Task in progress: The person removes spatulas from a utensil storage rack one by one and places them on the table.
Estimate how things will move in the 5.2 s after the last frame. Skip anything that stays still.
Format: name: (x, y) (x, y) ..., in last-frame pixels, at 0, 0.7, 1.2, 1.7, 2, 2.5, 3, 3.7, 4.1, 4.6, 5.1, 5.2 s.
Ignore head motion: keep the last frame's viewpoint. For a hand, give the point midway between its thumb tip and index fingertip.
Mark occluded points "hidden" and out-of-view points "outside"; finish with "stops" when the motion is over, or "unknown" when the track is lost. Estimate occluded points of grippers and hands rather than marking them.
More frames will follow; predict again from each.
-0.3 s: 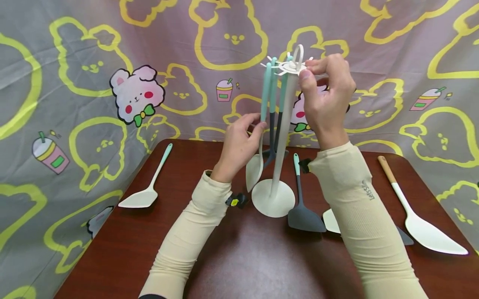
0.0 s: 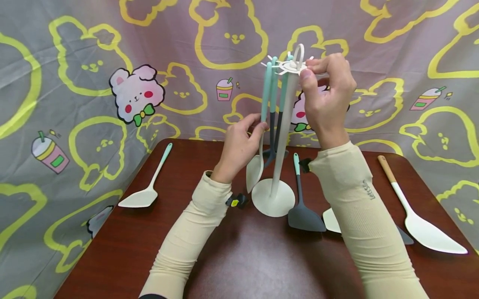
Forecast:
white spatula with mint handle: (262, 132) (260, 133) (258, 133) (257, 132) (258, 132) (255, 132) (251, 130) (238, 138) (231, 142) (218, 143) (201, 140) (195, 144)
left hand: (267, 123) (265, 123) (263, 121) (262, 122) (263, 122) (259, 120) (255, 119) (242, 125) (235, 128) (224, 127) (204, 125) (198, 130)

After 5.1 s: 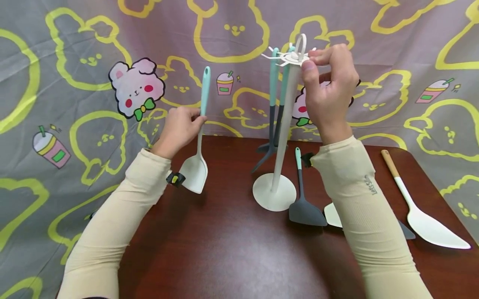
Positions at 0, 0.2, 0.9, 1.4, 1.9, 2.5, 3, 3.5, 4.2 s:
white spatula with mint handle: (201, 135) (196, 139) (185, 157) (182, 162) (184, 167) (185, 169) (184, 170) stops
left hand: (204, 119) (198, 124) (187, 140) (185, 143) (190, 150) (185, 160) stops

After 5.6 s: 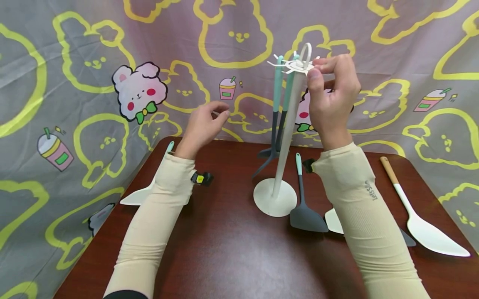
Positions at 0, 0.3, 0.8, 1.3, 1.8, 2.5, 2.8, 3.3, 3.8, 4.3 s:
left hand: (229, 110) (239, 111) (256, 104) (277, 105) (279, 111) (276, 107) (274, 106) (275, 105) (277, 111) (276, 106)

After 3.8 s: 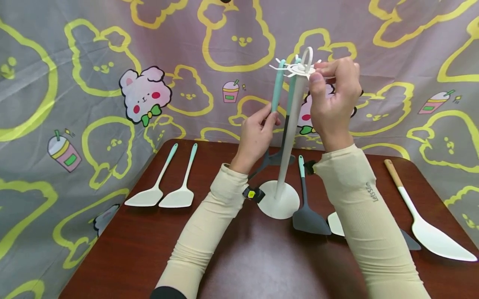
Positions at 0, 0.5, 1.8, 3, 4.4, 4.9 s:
dark gray spatula with mint handle: (272, 121) (270, 121) (267, 117) (261, 115) (238, 126) (226, 142)
left hand: (279, 114) (277, 109) (273, 104) (266, 100) (243, 102) (228, 123)

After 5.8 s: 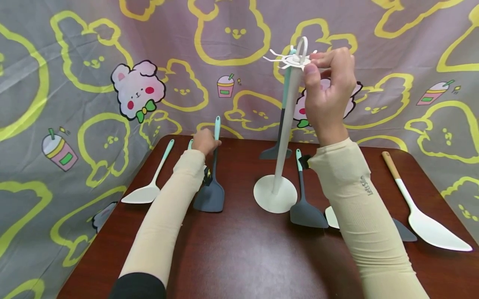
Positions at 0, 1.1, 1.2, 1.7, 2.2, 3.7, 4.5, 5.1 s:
dark gray spatula with mint handle: (215, 164) (214, 170) (214, 171) (214, 172) (213, 173) (213, 153) stops
left hand: (217, 145) (215, 159) (215, 160) (216, 163) (214, 164) (230, 133) (248, 138) (246, 142)
right hand: (313, 65) (311, 65) (312, 65) (312, 65) (311, 65) (312, 64) (310, 64) (310, 55)

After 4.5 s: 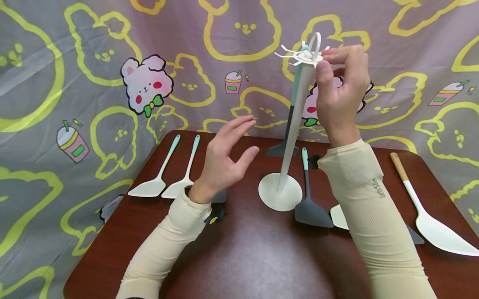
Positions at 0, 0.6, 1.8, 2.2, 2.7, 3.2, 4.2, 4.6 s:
dark gray spatula with mint handle: (291, 111) (291, 111) (288, 114) (283, 117) (283, 120) (280, 127) stops
left hand: (256, 135) (254, 139) (257, 144) (259, 143) (260, 145) (260, 147) (262, 150) (263, 150)
right hand: (323, 61) (324, 52) (303, 62) (320, 62) (336, 61) (349, 55) (321, 52) (320, 55)

